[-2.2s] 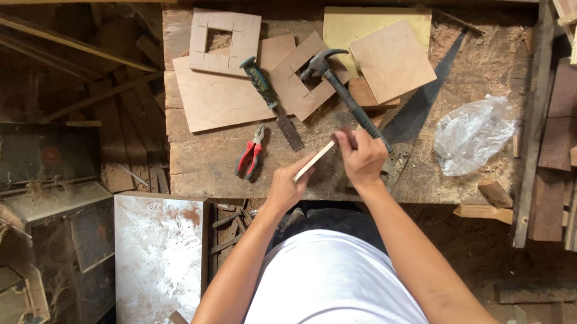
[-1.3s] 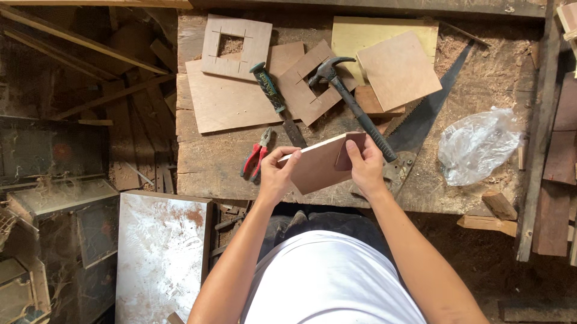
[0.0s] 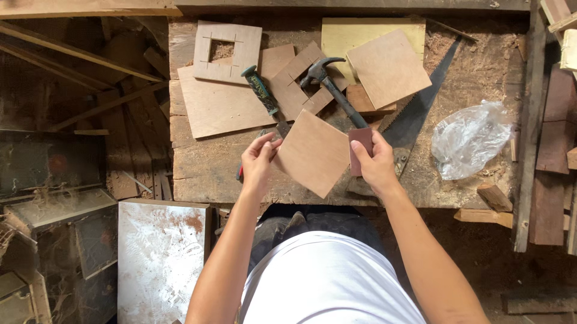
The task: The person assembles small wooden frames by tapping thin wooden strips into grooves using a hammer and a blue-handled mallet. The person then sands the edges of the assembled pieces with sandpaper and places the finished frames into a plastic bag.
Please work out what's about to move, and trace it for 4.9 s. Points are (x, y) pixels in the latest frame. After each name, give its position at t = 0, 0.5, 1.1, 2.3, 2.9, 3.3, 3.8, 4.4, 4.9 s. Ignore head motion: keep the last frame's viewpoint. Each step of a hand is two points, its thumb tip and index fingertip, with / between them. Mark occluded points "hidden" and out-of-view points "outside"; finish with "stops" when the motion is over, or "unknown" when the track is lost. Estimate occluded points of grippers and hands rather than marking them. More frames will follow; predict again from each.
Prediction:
small plywood square: (312, 154) (300, 157) (309, 160) (311, 156) (311, 155) (306, 153) (313, 158) (317, 155) (320, 158)
reddish-brown sandpaper: (360, 150) (314, 191) (340, 151) (321, 166) (325, 160) (325, 154) (332, 159) (344, 152) (324, 173)
left hand: (269, 141)/(272, 132) (291, 140)/(287, 136) (303, 172)/(308, 156) (301, 176)/(306, 154) (302, 179)/(306, 157) (296, 176)/(304, 155) (306, 173)/(309, 159) (309, 171)/(315, 156) (311, 172)/(314, 164)
right hand: (354, 142)/(354, 135) (314, 195)/(311, 194) (335, 145)/(335, 146) (316, 158)/(322, 162) (322, 158)/(326, 170) (322, 154)/(326, 164) (326, 155)/(326, 161) (331, 150)/(331, 158) (320, 161)/(323, 168)

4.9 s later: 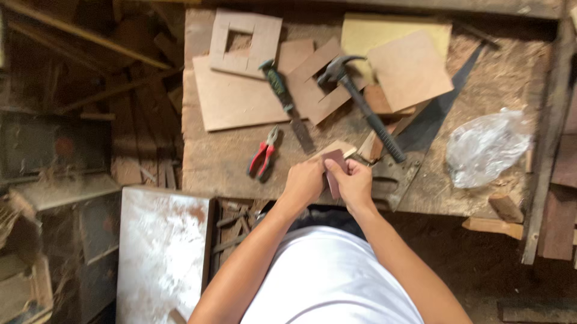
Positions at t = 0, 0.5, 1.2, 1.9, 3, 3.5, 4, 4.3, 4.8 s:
small plywood square: (331, 155) (326, 154) (325, 152) (324, 159) (314, 163) (310, 163) (339, 133) (338, 141) (342, 145)
reddish-brown sandpaper: (334, 170) (323, 169) (327, 166) (339, 160) (365, 146) (361, 142) (346, 156) (337, 162) (346, 157)
left hand: (320, 169)/(324, 161) (312, 173)/(317, 170) (310, 170)/(317, 158) (315, 172)/(323, 162) (300, 158)/(297, 152) (296, 136)/(292, 135) (337, 156)/(338, 127) (334, 145)/(336, 139) (340, 157)/(341, 135)
right hand: (331, 158)/(333, 165) (319, 163)/(322, 170) (324, 153)/(327, 171) (336, 152)/(335, 159) (369, 136)/(358, 140) (351, 148)/(354, 137) (329, 161)/(344, 150) (322, 179)/(331, 156) (334, 172)/(336, 147)

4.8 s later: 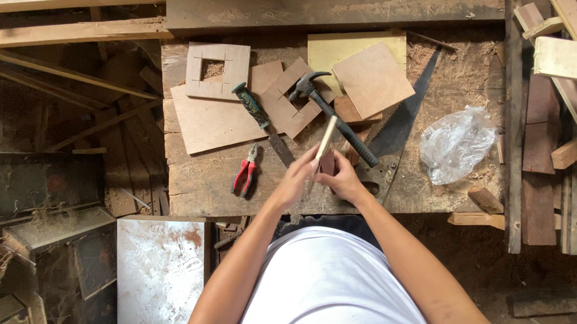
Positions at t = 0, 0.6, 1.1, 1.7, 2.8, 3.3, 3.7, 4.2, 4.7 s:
small plywood square: (322, 153) (324, 160) (323, 165) (323, 164) (314, 162) (318, 161) (324, 161) (319, 169) (318, 166)
reddish-brown sandpaper: (327, 164) (314, 179) (327, 181) (318, 176) (315, 178) (313, 175) (309, 187) (318, 184) (334, 150)
left hand: (320, 164)/(319, 144) (311, 190)/(315, 159) (314, 190)/(320, 159) (311, 191)/(319, 174) (307, 186)/(312, 158) (307, 188)/(312, 165) (311, 188)/(315, 158) (310, 194)/(314, 162) (314, 186)/(318, 158)
right hand: (316, 180)/(317, 156) (306, 176)/(315, 182) (321, 177)/(339, 186) (317, 170)/(324, 176) (312, 163)/(325, 172) (307, 173)/(322, 183) (303, 186)/(318, 197) (310, 182)/(328, 190) (323, 160)/(339, 170)

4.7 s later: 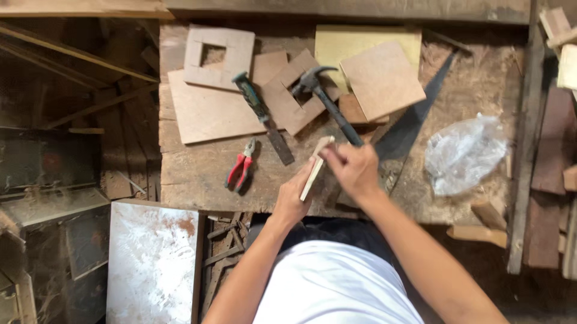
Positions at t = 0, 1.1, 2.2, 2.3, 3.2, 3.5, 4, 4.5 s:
small plywood square: (315, 168) (313, 166) (311, 154) (316, 154) (314, 156) (313, 162) (318, 150) (325, 154)
reddish-brown sandpaper: (332, 154) (320, 160) (311, 157) (323, 143) (307, 170) (329, 127) (314, 156) (324, 166)
left hand: (309, 188)/(314, 160) (306, 192)/(311, 166) (307, 180)/(306, 153) (306, 177)/(309, 147) (307, 178)/(311, 149) (305, 186)/(309, 156) (309, 182)/(313, 151) (314, 180)/(317, 150)
right hand: (319, 163)/(334, 175) (310, 165)/(327, 178) (304, 153)/(320, 165) (312, 140)/(323, 154) (302, 166)/(320, 176) (323, 125)/(331, 145) (304, 157)/(325, 169) (309, 168)/(327, 176)

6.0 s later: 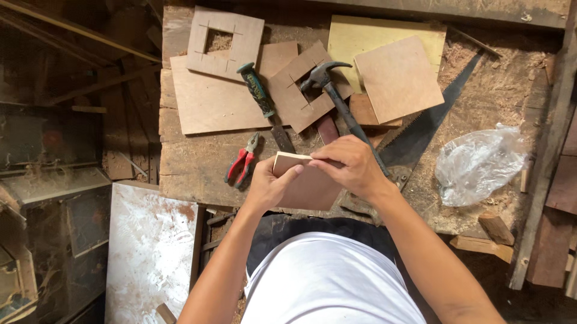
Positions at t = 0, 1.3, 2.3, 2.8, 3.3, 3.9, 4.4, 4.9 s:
small plywood square: (307, 183) (306, 163) (300, 160) (266, 139) (247, 139) (256, 147) stops
claw hammer: (342, 107) (342, 107) (342, 107) (343, 111) (326, 128) (315, 124) stops
larger plywood square: (398, 79) (398, 79) (398, 79) (398, 79) (398, 79) (401, 83) (413, 93) (414, 95)
left hand: (301, 168)/(300, 162) (303, 160)/(299, 155) (280, 160)/(283, 160) (249, 159)/(256, 156) (254, 162)/(255, 164) (316, 161)/(319, 165) (354, 139)/(355, 142) (368, 140)/(364, 136)
right hand: (314, 163)/(312, 154) (317, 161)/(321, 154) (330, 160)/(326, 141) (354, 145)/(366, 132) (320, 161)/(325, 158) (395, 124)/(412, 120) (400, 127)/(401, 125) (392, 142)/(397, 132)

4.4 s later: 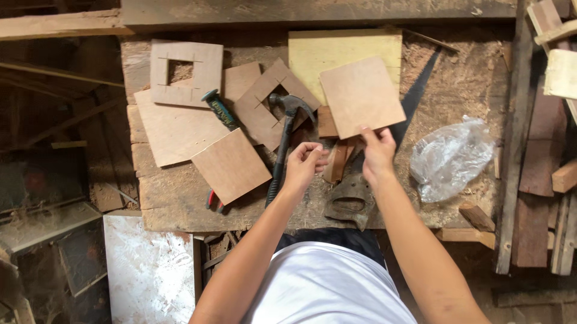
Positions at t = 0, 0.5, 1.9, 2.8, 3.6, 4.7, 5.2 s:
claw hammer: (285, 137) (285, 137) (285, 137) (289, 132) (300, 124) stops
larger plywood square: (362, 97) (352, 108) (247, 188) (216, 169) (236, 178) (258, 177) (276, 179)
plywood frame with square cutout: (277, 104) (277, 104) (277, 104) (277, 104) (267, 105) (285, 116) (299, 129)
left hand: (319, 146)/(322, 148) (332, 145)/(329, 141) (233, 189)/(237, 183) (200, 158)/(205, 156) (213, 160)/(223, 166) (228, 153)/(239, 157) (252, 157)/(257, 147)
right hand: (364, 126)/(366, 123) (355, 146)/(359, 134) (281, 178)/(278, 177) (265, 171)/(279, 152) (278, 147)/(289, 130) (309, 146)/(302, 135) (318, 156)/(314, 141)

